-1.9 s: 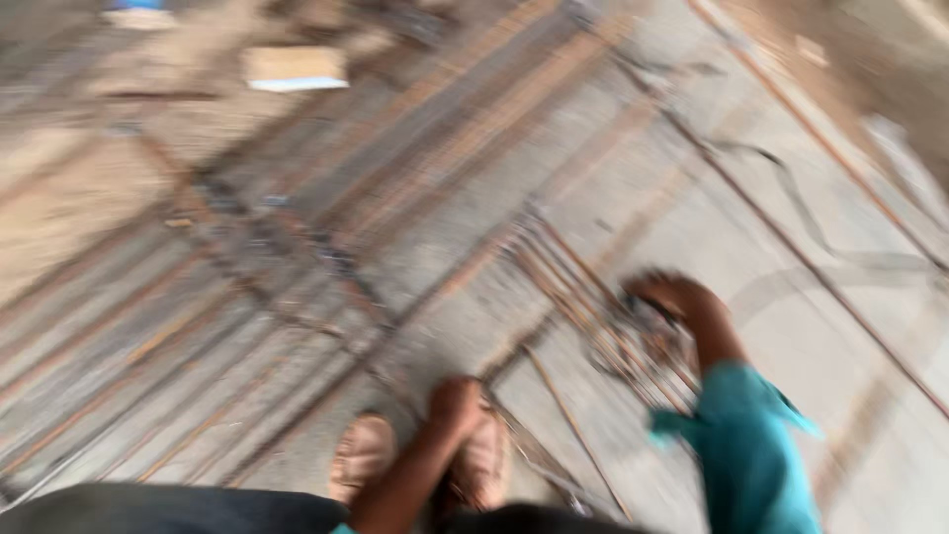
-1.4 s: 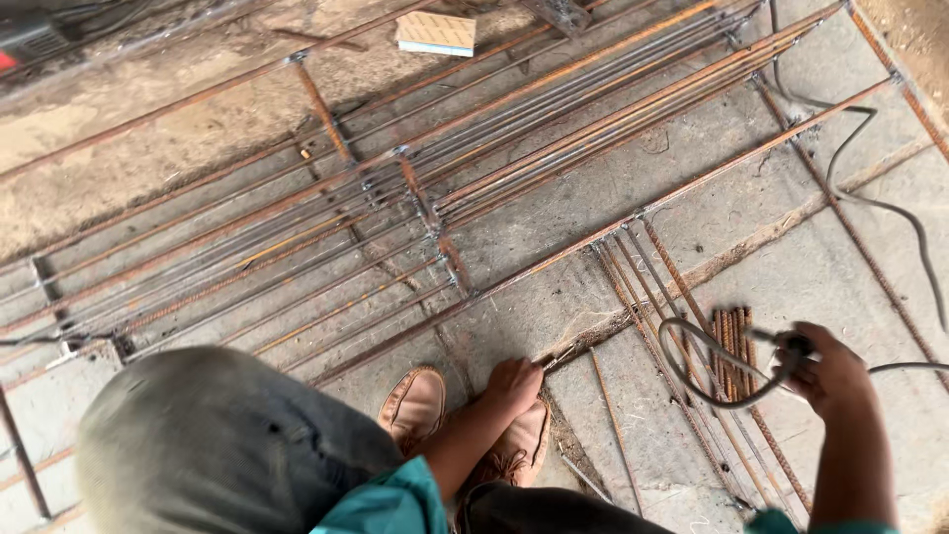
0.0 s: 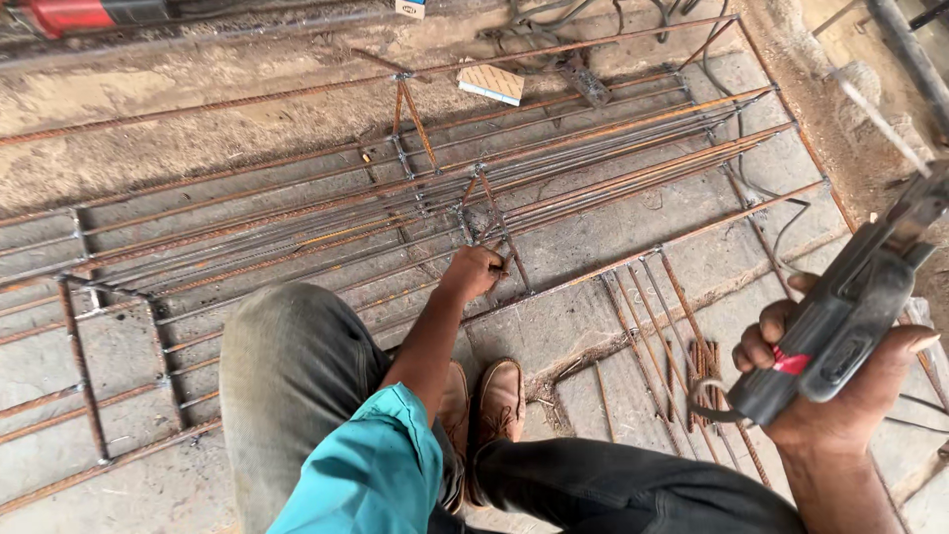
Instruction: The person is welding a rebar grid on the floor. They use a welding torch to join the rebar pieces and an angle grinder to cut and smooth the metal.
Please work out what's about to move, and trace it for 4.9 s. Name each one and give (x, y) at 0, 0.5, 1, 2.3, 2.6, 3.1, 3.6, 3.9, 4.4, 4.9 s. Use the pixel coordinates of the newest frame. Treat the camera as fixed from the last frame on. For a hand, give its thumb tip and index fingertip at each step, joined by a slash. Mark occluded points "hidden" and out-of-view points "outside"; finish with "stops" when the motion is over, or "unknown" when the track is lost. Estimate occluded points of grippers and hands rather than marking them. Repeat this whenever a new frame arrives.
black welding electrode holder with red tape: (838, 304) (813, 299) (791, 290) (849, 362) (806, 434) (775, 455) stops
short rusty rebar piece: (506, 261) (503, 264) (510, 276) (624, 364) (586, 383) (568, 377) (583, 343) (582, 331) (587, 338) (589, 338)
small bunch of short rebar pieces: hidden hidden hidden hidden hidden (721, 385) (716, 395) (796, 344) (607, 345) (594, 340)
left hand: (508, 275)/(508, 265) (511, 284)/(514, 277) (504, 284)/(516, 281) (615, 373)/(615, 368) (577, 397)/(579, 386) (575, 383)/(572, 380) (582, 351)/(581, 344) (584, 332)/(595, 325) (580, 340)/(595, 328) (574, 338)/(602, 323)
right hand: (940, 350)/(797, 312) (902, 328)/(779, 310) (873, 319)/(762, 304) (822, 409)/(852, 381) (788, 444)/(811, 437) (705, 380)/(721, 373) (706, 392)/(713, 389) (793, 339)/(793, 336) (593, 344)/(594, 337) (581, 347)/(583, 339)

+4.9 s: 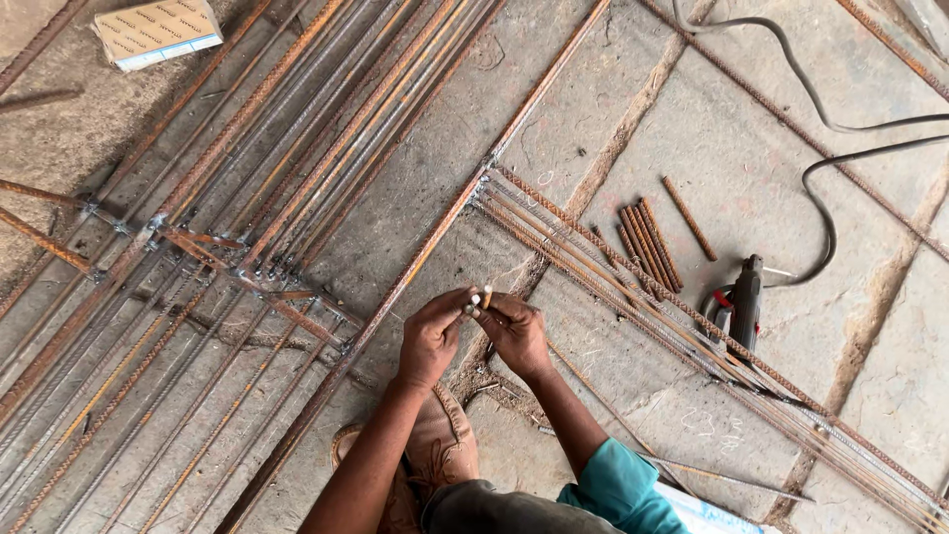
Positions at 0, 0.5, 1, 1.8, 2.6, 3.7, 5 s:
short rusty rebar piece: (470, 309) (470, 309) (469, 321) (471, 321) (464, 316) (359, 270) (319, 276)
small bunch of short rebar pieces: (483, 297) (481, 310) (477, 315) (478, 318) (472, 317) (473, 360) (356, 463)
left hand: (457, 315)/(472, 285) (458, 318)/(473, 288) (458, 316)/(468, 293) (455, 319)/(468, 290) (450, 320)/(463, 289) (373, 287)/(361, 278) (336, 288)/(335, 279)
right hand: (474, 314)/(472, 301) (473, 317)/(465, 302) (473, 325)/(473, 298) (473, 325)/(473, 303) (467, 323)/(467, 302) (505, 312)/(490, 284) (368, 487)/(303, 398)

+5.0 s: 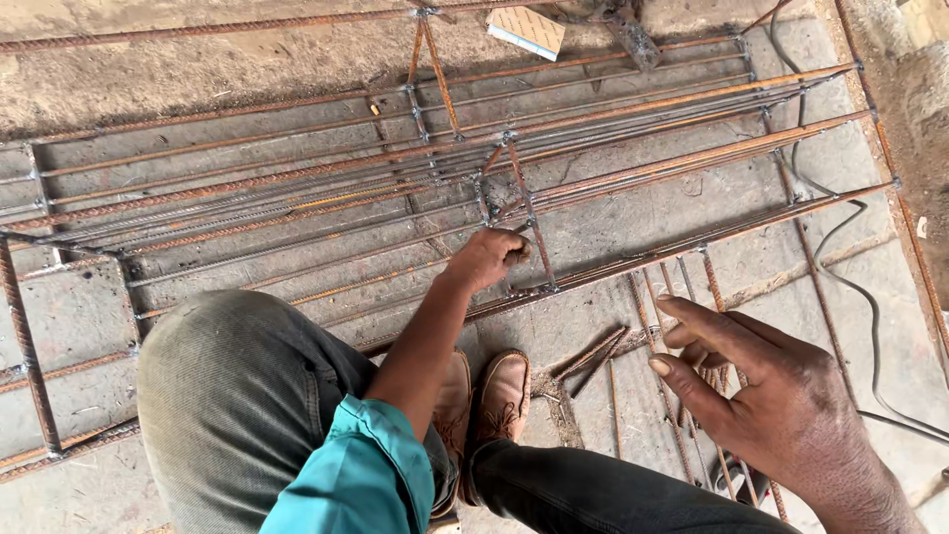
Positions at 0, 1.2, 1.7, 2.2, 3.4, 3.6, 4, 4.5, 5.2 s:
red and black angle grinder: hidden hidden outside outside outside outside outside outside (31, 84)
short rusty rebar piece: (517, 242) (530, 267) (354, 200) outside (13, 98) (15, 102) outside outside (87, 245)
left hand: (523, 258)/(525, 251) (527, 272)/(538, 266) (427, 167)/(448, 143) outside outside outside outside outside (117, 287)/outside
right hand: (661, 369)/(665, 296) (635, 362)/(636, 290) (517, 230)/(507, 180) outside outside outside outside outside outside

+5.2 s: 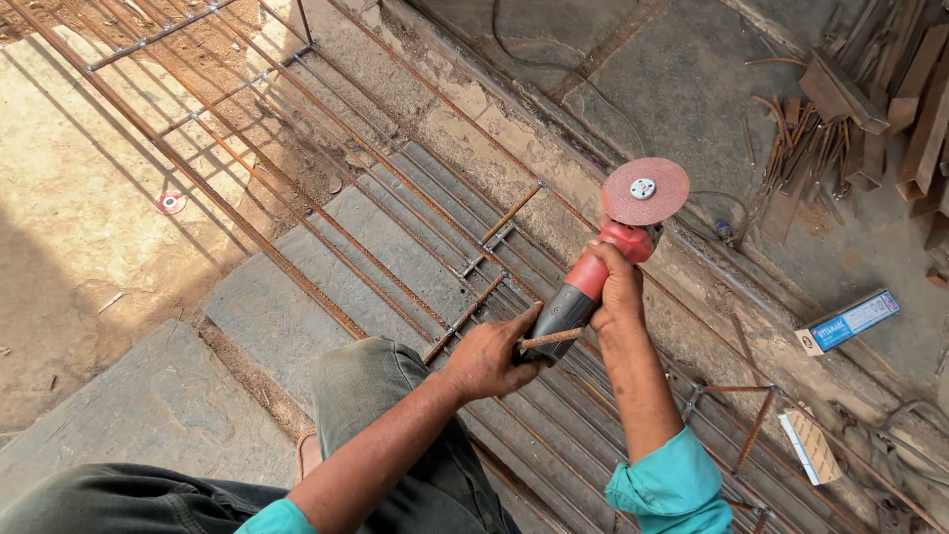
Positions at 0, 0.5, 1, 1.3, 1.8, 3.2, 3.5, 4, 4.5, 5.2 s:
red and black angle grinder: (601, 267) (622, 304) (516, 300) (509, 295) (502, 297) stops
short rusty rebar piece: (549, 340) (467, 291) (402, 277) stops
left hand: (532, 364)/(535, 300) (447, 309)/(455, 301) (380, 301)/(383, 300) stops
right hand: (598, 243)/(597, 243) (608, 285)/(616, 275) (497, 310)/(500, 292) (491, 310)/(504, 289) (484, 313)/(496, 289) (478, 313)/(491, 290) (477, 313)/(487, 292) (478, 313)/(488, 295) (479, 317)/(495, 288) (483, 314)/(497, 284)

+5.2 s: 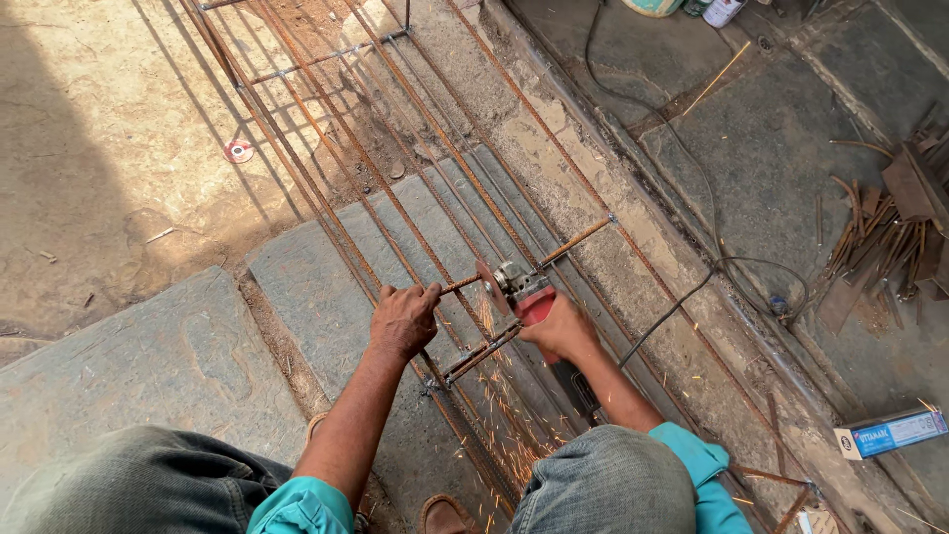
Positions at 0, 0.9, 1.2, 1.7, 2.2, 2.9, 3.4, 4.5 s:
red and black angle grinder: (543, 323) (545, 317) (561, 311) (632, 271) (647, 276) (756, 211) (697, 204) (607, 251)
short rusty rebar piece: (455, 286) (457, 288) (460, 260) (595, 295) (597, 305) (572, 192) (536, 212) (539, 217)
left hand: (426, 305)/(434, 296) (437, 301)/(431, 307) (472, 287)/(451, 287) (582, 348)/(578, 289) (579, 346)/(578, 301) (572, 217)/(556, 232) (528, 228)/(512, 226) (530, 231)/(512, 231)
right hand: (525, 337)/(545, 309) (527, 333)/(542, 313) (540, 314)/(554, 294) (626, 241)/(619, 247) (642, 248)/(630, 253) (723, 221)/(739, 203) (682, 234)/(700, 211) (604, 279)/(620, 257)

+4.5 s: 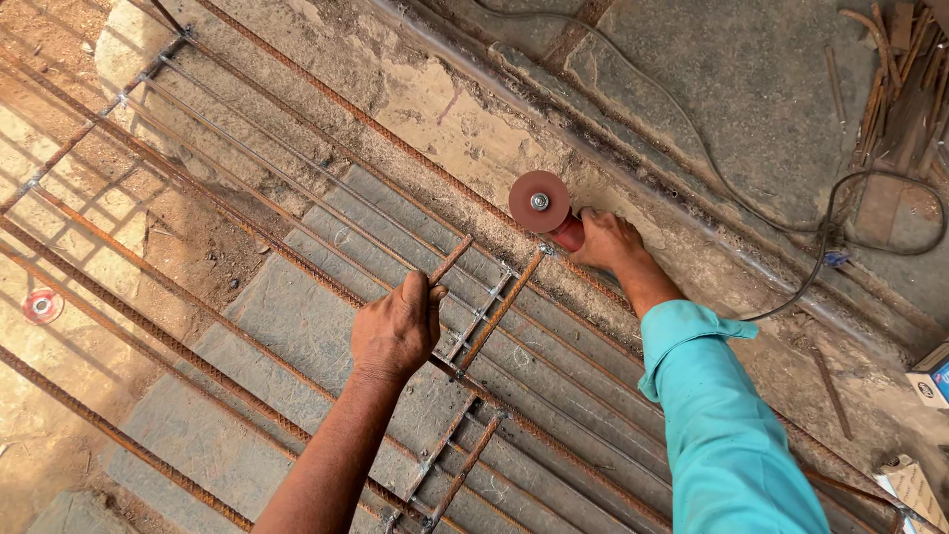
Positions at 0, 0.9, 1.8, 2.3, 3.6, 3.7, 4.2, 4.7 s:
short rusty rebar piece: (448, 263) (437, 252) outside outside outside stops
left hand: (441, 290)/(418, 298) (429, 276)/(414, 276) outside outside outside outside outside outside
right hand: (575, 262)/(587, 223) (617, 237)/(655, 190) unknown

